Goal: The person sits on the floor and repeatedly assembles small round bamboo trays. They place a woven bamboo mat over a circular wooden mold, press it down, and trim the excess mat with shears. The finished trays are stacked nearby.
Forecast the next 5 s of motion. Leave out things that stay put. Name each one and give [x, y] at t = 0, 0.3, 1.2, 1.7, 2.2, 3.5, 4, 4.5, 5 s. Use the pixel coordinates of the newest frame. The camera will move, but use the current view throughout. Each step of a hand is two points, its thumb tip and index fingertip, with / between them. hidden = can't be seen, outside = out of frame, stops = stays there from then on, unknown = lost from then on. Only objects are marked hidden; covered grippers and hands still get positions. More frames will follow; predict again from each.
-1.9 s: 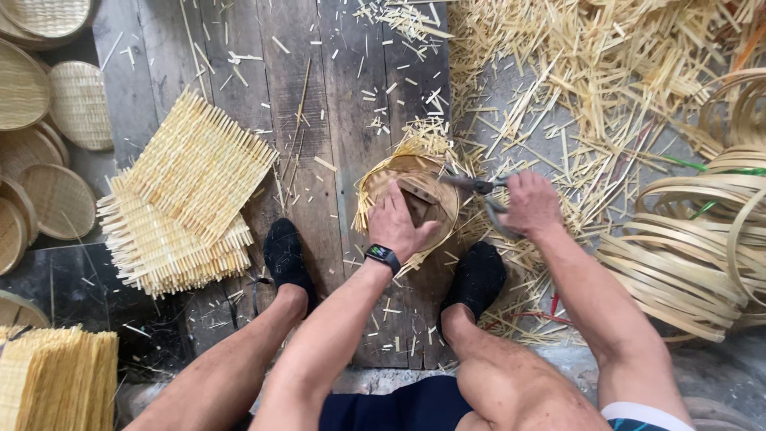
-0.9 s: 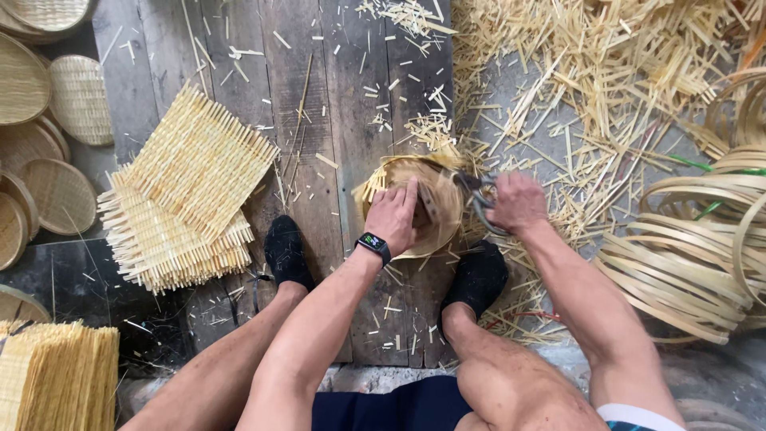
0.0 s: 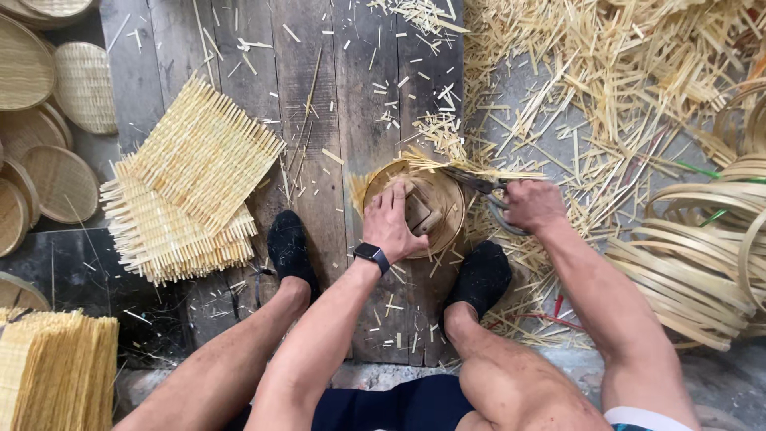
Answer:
metal shears: [491, 192] [486, 191] [489, 197] [484, 192] [482, 201] [563, 157] stops
round wooden mold: [420, 208] [421, 212] [416, 207] [419, 213] [417, 209] [421, 227] [419, 224] [421, 214] [423, 206]
round woven bamboo tray: [413, 208] [414, 211] [410, 208] [412, 212] [412, 212] [422, 222] [419, 221] [421, 214] [422, 206]
left hand: [425, 239]/[400, 179] [415, 244]/[412, 182] [412, 232]/[393, 177] [406, 233]/[418, 180] [436, 227]/[385, 182] [420, 179]/[418, 172] [378, 203]/[373, 206] [378, 205]/[374, 203] [399, 238]/[402, 243]
right hand: [500, 194]/[516, 203] [499, 184]/[509, 183] [500, 195]/[509, 191] [492, 197]/[512, 188] [498, 189]/[507, 183] [463, 210]/[466, 211] [463, 229]/[467, 230] [466, 222]/[467, 221] [459, 232]/[454, 237]

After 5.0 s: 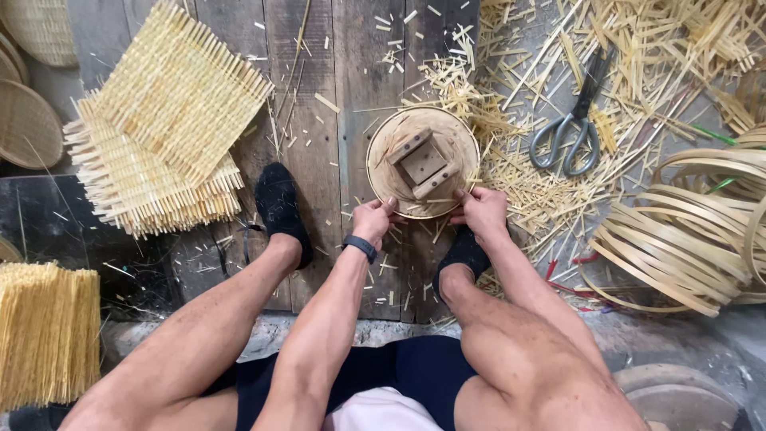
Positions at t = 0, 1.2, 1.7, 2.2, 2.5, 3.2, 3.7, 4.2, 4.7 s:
round wooden mold: [423, 162] [454, 164] [473, 172] [439, 152] [449, 156] hidden hidden hidden hidden
round woven bamboo tray: [423, 162] [392, 152] outside stops
woven bamboo mat: [183, 90] [183, 90] [183, 90] [163, 65] [233, 2] [410, 149] [407, 161] [412, 156] [412, 156]
thin bamboo hoop: hidden hidden hidden hidden hidden hidden hidden outside [463, 133]
left hand: [396, 196]/[398, 200] [361, 119]/[363, 120] [315, 78]/[293, 61] [213, 106]/[215, 109] [251, 84]/[256, 97] [353, 157]/[328, 145] [348, 172]/[343, 166] [338, 154]/[303, 129] [334, 95]/[368, 113]
right hand: [458, 191]/[453, 196] [488, 168]/[485, 144] [509, 177]/[495, 154] [486, 153]/[462, 133] [483, 178]/[487, 162] [468, 164]/[477, 156] [561, 184]/[578, 178] outside [608, 78]/[560, 120]

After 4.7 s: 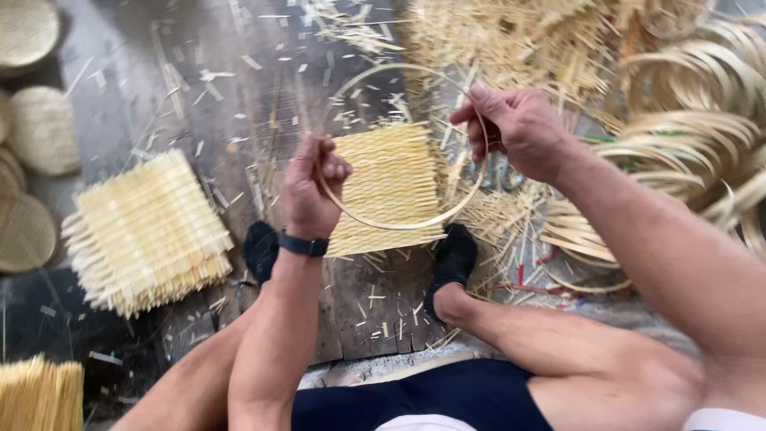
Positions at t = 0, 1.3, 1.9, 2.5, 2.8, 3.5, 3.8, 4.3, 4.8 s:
woven bamboo mat: [381, 188] [381, 188] [381, 188] [381, 188] [382, 176] [389, 178] [375, 201] [372, 205] [367, 215]
thin bamboo hoop: [401, 146] [376, 194] [376, 192] [376, 196] [384, 191] [389, 193] [375, 207] [371, 209] [366, 218]
left hand: [306, 138]/[332, 148] [326, 201]/[322, 198] [327, 196]/[321, 197] [326, 194]/[321, 197] [365, 152]/[359, 147] [363, 153]/[363, 153] [362, 155]/[360, 158] [362, 157]/[357, 154] [325, 195]/[321, 196]
right hand: [475, 90]/[460, 123] [420, 179]/[425, 176] [420, 180]/[423, 176] [420, 179]/[426, 175] [359, 247]/[350, 207] [357, 247]/[349, 214] [381, 155]/[377, 160] [370, 143]/[365, 143] [327, 174]/[352, 171]

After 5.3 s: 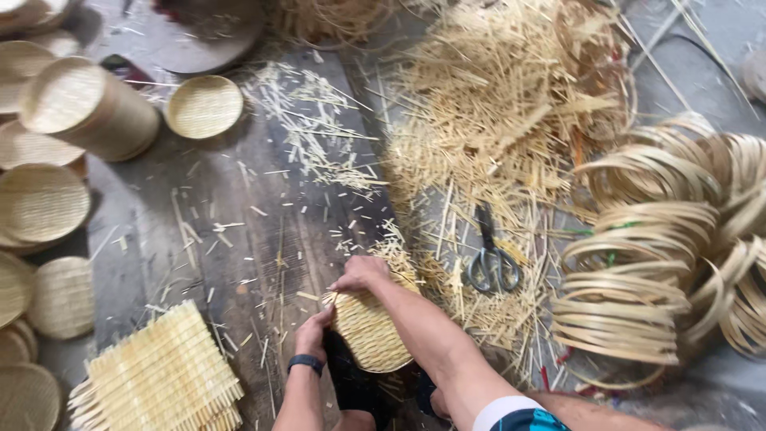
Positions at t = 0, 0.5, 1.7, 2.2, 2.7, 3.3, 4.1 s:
metal shears: [488, 251] [488, 251] [488, 251] [488, 251] [490, 257] [440, 297] [433, 291]
woven bamboo mat: [373, 323] [380, 290] [387, 315] [384, 319] [376, 316] [384, 312] [388, 321]
thin bamboo hoop: [373, 323] [380, 292] [387, 315] [384, 319] [376, 318] [384, 314] [388, 321]
left hand: [332, 301]/[337, 306] [365, 275]/[341, 249] [292, 329]/[285, 318] [345, 325]/[338, 311] [384, 346]/[358, 303] [407, 330]/[357, 298] [395, 350]/[381, 291]
right hand: [327, 291]/[351, 282] [455, 263]/[469, 258] [370, 343]/[364, 289] [382, 347]/[376, 299] [486, 288]/[498, 276] [442, 310]/[459, 292] [447, 295]/[459, 279]

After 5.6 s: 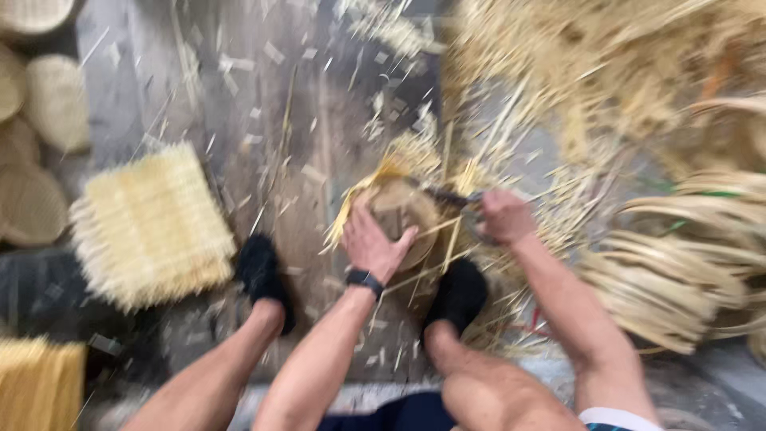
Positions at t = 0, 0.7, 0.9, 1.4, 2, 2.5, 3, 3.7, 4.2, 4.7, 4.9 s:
metal shears: [464, 202] [468, 206] [459, 198] [459, 196] [466, 203] [457, 198] [444, 195] [536, 186] stops
round wooden mold: [400, 220] [407, 224] [408, 230] [396, 216] [397, 217] [401, 223] [396, 219] [405, 232] [406, 246] [401, 242] [401, 240]
woven bamboo mat: [389, 218] [395, 223] [397, 225] [391, 215] [390, 216] [394, 221] [391, 219] [403, 232] [406, 243] [401, 239] [401, 237]
thin bamboo hoop: [389, 220] [395, 225] [397, 228] [391, 215] [390, 216] [394, 221] [391, 219] [403, 232] [406, 243] [401, 239] [401, 237]
left hand: [412, 234]/[366, 195] [407, 254]/[388, 187] [402, 255]/[400, 189] [414, 241]/[381, 185] [402, 251]/[394, 188] [386, 251]/[416, 201] [412, 243]/[365, 191] [387, 195]/[371, 175] [412, 198]/[406, 195] [359, 226]/[356, 226] [359, 229]/[353, 229]
right hand: [474, 213]/[486, 206] [472, 210]/[485, 207] [465, 215]/[485, 196] [469, 209]/[487, 197] [479, 206]/[484, 185] [469, 209]/[486, 196] [459, 206]/[476, 192] [490, 224]/[499, 217] [443, 234]/[447, 231] [447, 247]/[455, 230] [446, 242]/[451, 233]

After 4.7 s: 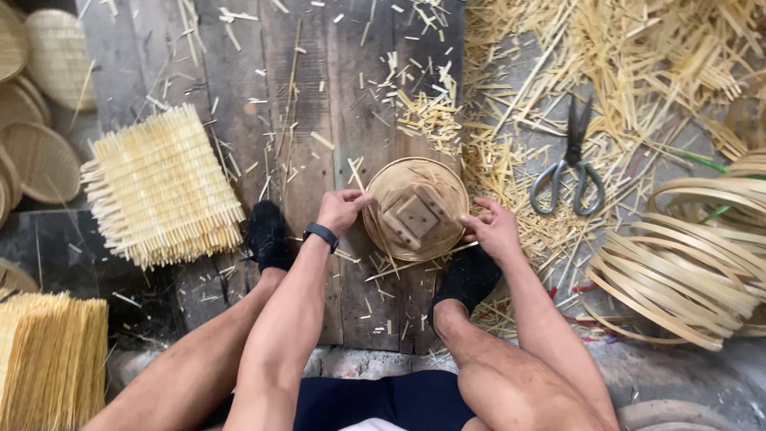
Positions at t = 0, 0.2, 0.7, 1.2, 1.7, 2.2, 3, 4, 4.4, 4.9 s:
round wooden mold: [415, 212] [416, 210] [419, 192] [427, 184] [433, 182] [431, 196] [440, 196] [395, 173] hidden hidden
woven bamboo mat: [415, 210] [415, 208] [418, 192] [414, 176] [422, 164] [388, 175] hidden hidden hidden hidden
thin bamboo hoop: [415, 210] [415, 208] [418, 192] [414, 176] [422, 164] [388, 175] hidden hidden hidden hidden
woven bamboo mat: [164, 182] [164, 182] [164, 182] [164, 182] [164, 182] [164, 182] [164, 182] [197, 83] [397, 166] [379, 187]
left hand: [372, 193]/[369, 193] [372, 196]/[366, 196] [394, 231]/[399, 238] [379, 222]/[375, 202] [411, 164]/[410, 168] [364, 150]/[373, 152] [409, 169]/[409, 202] [240, 171]/[242, 157] [363, 236]/[348, 201] [326, 207]/[323, 204]
right hand: [464, 219]/[474, 201] [463, 214]/[469, 205] [453, 224]/[451, 225] [426, 235]/[481, 163] [415, 213]/[462, 168] [434, 223]/[467, 173] [474, 216]/[470, 169] [478, 167]/[465, 165] [446, 187]/[452, 177] [506, 208]/[518, 198]

